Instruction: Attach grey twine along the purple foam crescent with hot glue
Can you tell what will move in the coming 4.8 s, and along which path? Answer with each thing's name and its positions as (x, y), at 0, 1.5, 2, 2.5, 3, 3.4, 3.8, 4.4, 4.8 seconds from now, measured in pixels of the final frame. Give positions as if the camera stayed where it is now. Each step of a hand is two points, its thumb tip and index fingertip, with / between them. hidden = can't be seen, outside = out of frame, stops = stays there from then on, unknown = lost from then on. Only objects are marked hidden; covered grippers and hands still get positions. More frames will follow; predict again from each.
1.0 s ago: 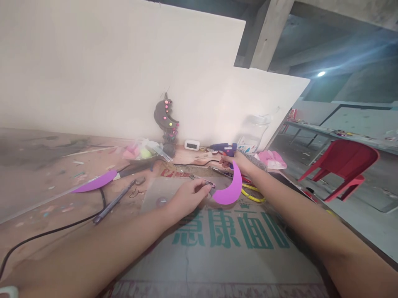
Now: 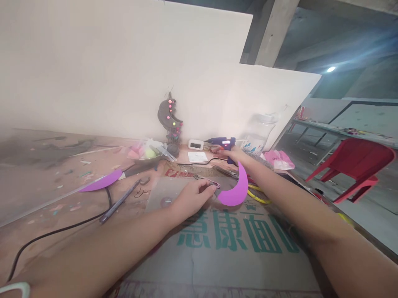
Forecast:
purple foam crescent: (239, 192) (231, 181) stops
blue hot glue gun: (223, 143) (250, 196) (249, 198) (249, 198) (249, 198) (250, 198) (250, 198) (251, 196) (252, 195)
left hand: (217, 186)/(216, 195) (212, 181)/(206, 192) stops
right hand: (216, 152)/(216, 151) (240, 204)/(245, 204) (239, 206)/(246, 205) (239, 205)/(247, 205) (238, 205)/(247, 204) (239, 205)/(246, 203) (239, 204)/(248, 205) (240, 202)/(245, 197) (241, 201)/(245, 197)

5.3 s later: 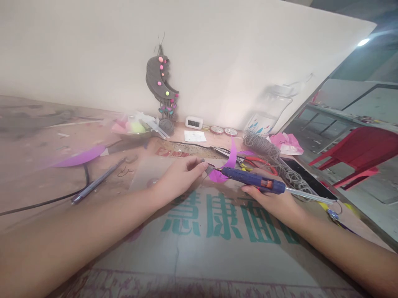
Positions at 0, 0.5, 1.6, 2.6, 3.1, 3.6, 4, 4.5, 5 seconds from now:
purple foam crescent: (231, 162) (236, 163) (226, 150) (228, 177) (239, 178) (247, 184) (245, 189) (242, 207) (248, 190)
blue hot glue gun: (255, 180) (316, 139) (211, 132) stops
grey twine: (266, 149) (266, 149) (266, 149) (270, 148) (292, 178) (269, 151) (272, 156) (271, 152) (274, 157)
left hand: (209, 164)/(201, 175) (207, 161)/(198, 172) (203, 151)/(200, 164) (212, 168)/(205, 178) (214, 171)/(206, 182) (215, 173)/(208, 184) (212, 172)/(205, 183) (213, 178)/(213, 188) (214, 172)/(208, 182)
right hand: (240, 185)/(246, 184) (291, 142)/(268, 158) unknown

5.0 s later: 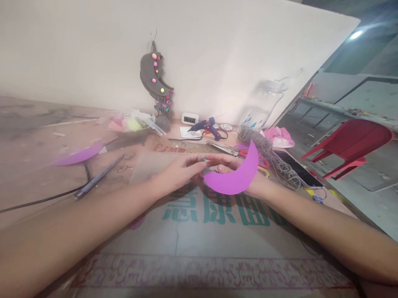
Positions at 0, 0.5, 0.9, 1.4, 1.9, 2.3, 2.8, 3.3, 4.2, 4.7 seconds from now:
purple foam crescent: (241, 179) (241, 180) (242, 184) (225, 143) (229, 144) (226, 145) (226, 146) (224, 146) (241, 142) (235, 200)
left hand: (209, 164)/(204, 173) (209, 165)/(201, 175) (210, 168)/(202, 177) (200, 148)/(194, 162) (211, 168)/(209, 165) (211, 170)/(210, 174) (212, 172)/(212, 174) (212, 172)/(209, 179) (203, 150)/(199, 159) (203, 154)/(206, 169)
right hand: (216, 168)/(205, 158) (215, 170)/(215, 172) (213, 171)/(215, 171) (236, 148)/(226, 151) (221, 158)/(224, 168) (218, 162)/(222, 171) (217, 163)/(221, 172) (216, 165)/(219, 173) (226, 160)/(228, 172) (226, 172)/(226, 171)

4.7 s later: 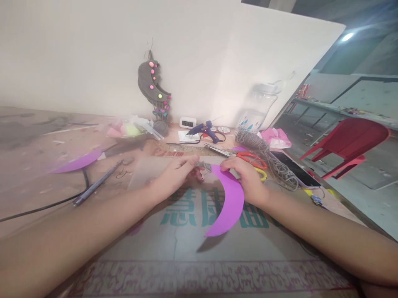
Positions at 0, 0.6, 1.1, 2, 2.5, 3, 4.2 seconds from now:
purple foam crescent: (233, 203) (216, 196) (206, 190) (200, 182) (202, 189) (204, 198) (204, 214)
small pink thread snips: (199, 175) (199, 175) (199, 175) (226, 162) (235, 161) (236, 151) (218, 177)
left hand: (200, 158)/(203, 173) (201, 162)/(203, 174) (193, 158)/(193, 170) (188, 154)/(189, 162) unknown
right hand: (223, 175)/(222, 174) (223, 168)/(217, 168) (217, 170)/(209, 170) (228, 166)/(232, 172) (231, 159)/(230, 167) (240, 148)/(231, 159) (222, 181)/(211, 173)

